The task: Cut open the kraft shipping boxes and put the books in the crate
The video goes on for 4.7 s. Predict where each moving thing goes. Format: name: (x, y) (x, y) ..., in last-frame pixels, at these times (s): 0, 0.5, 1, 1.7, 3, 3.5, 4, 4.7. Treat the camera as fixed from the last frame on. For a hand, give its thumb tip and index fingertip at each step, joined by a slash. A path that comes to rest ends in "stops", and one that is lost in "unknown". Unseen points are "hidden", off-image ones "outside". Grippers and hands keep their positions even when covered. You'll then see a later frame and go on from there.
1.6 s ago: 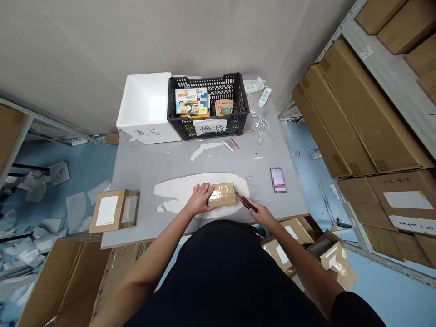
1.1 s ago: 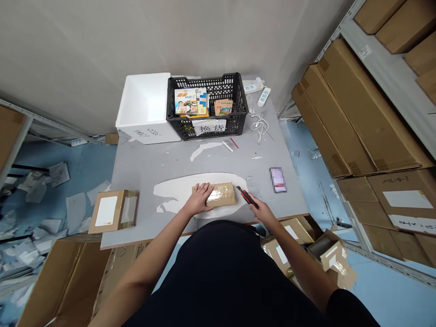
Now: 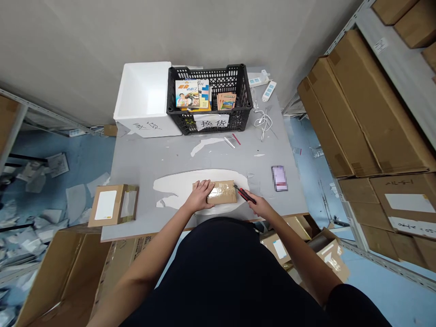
red and black utility knife: (246, 195) (246, 199) (247, 201) (249, 208) (247, 200) (250, 200) (249, 207) (248, 205)
right hand: (249, 203)/(245, 190) (250, 206)/(245, 193) (251, 208)/(245, 195) (253, 216)/(247, 202) (251, 208)/(245, 195) (255, 208)/(247, 195) (252, 215)/(249, 202) (250, 214)/(248, 201)

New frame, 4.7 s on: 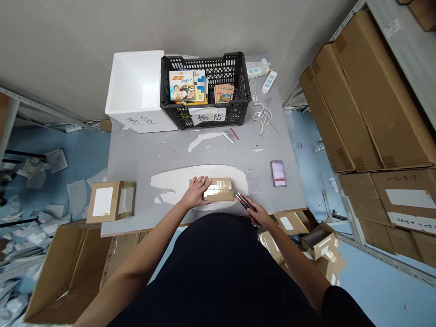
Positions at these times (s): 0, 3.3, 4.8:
small taped kraft shipping box: (217, 190) (214, 184) (209, 185)
red and black utility knife: (245, 202) (253, 179) (208, 188)
left hand: (210, 203)/(212, 181) (195, 189)/(196, 185) (194, 195)/(194, 188)
right hand: (247, 211)/(246, 197) (250, 187)/(254, 181) (215, 193)/(202, 188)

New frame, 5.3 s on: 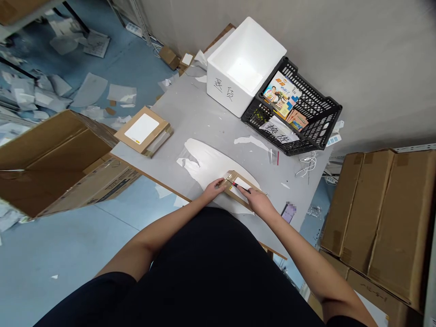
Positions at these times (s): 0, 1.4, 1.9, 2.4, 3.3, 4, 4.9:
small taped kraft shipping box: (243, 189) (243, 191) (244, 193) (245, 194) (250, 198) stops
red and black utility knife: (243, 189) (250, 194) (256, 201) (266, 212) (273, 219) (282, 233) (267, 217)
left hand: (226, 187)/(225, 179) (226, 186)/(225, 179) (227, 186)/(226, 180) (227, 187)/(226, 180) (240, 206)/(252, 188) stops
right hand: (251, 199)/(238, 187) (260, 204)/(245, 191) (269, 213)/(253, 199) (277, 224)/(261, 208) (283, 232)/(267, 215) (291, 246)/(278, 227) (265, 225)/(268, 214)

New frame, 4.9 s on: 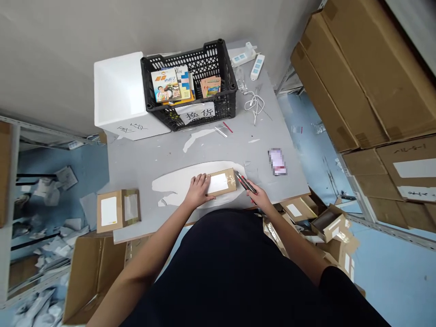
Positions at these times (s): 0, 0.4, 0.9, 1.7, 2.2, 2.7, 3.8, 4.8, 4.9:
red and black utility knife: (246, 183) (248, 185) (248, 188) (245, 193) (247, 196) (246, 201) (247, 197) (228, 168) (220, 163)
left hand: (215, 198)/(210, 176) (215, 198)/(210, 177) (215, 198)/(211, 177) (215, 198)/(211, 177) (215, 198)/(211, 178) (215, 198)/(211, 177) (215, 198)/(211, 177) (212, 194)/(207, 182) (209, 194)/(207, 185)
right hand: (248, 192)/(247, 180) (250, 193)/(248, 181) (250, 196)/(248, 183) (248, 201)/(246, 188) (248, 204)/(247, 191) (246, 209)/(245, 196) (248, 205)/(246, 191) (227, 172)/(227, 170) (221, 167)/(222, 165)

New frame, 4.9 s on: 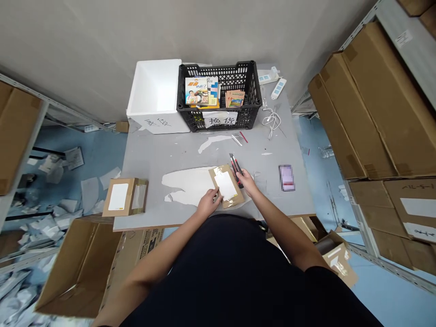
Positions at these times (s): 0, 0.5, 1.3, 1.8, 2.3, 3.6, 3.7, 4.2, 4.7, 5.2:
red and black utility knife: (236, 169) (252, 192) (258, 190) (260, 193) (259, 194) (258, 207) (259, 208) (260, 194) (256, 197) (257, 203)
left hand: (221, 196)/(219, 188) (217, 184)/(213, 169) (220, 201)/(225, 179) stops
right hand: (237, 172)/(237, 171) (252, 193)/(252, 194) (256, 195)/(257, 187) (258, 201)/(257, 189) (257, 203)/(256, 191) (256, 215)/(255, 202) (256, 217)/(255, 204) (258, 201)/(258, 191) (255, 206)/(254, 194) (257, 211)/(255, 199)

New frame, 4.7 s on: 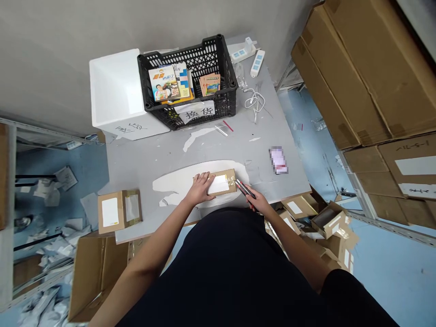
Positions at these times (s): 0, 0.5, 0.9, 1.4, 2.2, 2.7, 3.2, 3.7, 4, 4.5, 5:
red and black utility knife: (245, 189) (246, 195) (248, 198) (250, 202) (256, 171) (245, 177) (245, 177) (245, 177) (245, 177) (245, 177) hidden
left hand: (214, 198)/(215, 176) (213, 198)/(215, 177) (213, 199)/(215, 178) (213, 199)/(215, 178) (202, 191)/(203, 191) (209, 200)/(211, 191) (206, 199)/(211, 192) (208, 198)/(212, 190) (208, 196)/(213, 190) (209, 195)/(211, 190) (210, 202)/(216, 196)
right hand: (246, 197)/(245, 185) (249, 202)/(246, 189) (250, 204)/(247, 191) (252, 207)/(250, 195) (257, 176)/(260, 170) (221, 185)/(217, 175) (217, 187)/(210, 179) (215, 182)/(207, 175) (210, 181)/(206, 175) (212, 175)/(211, 176) (210, 170)/(213, 170)

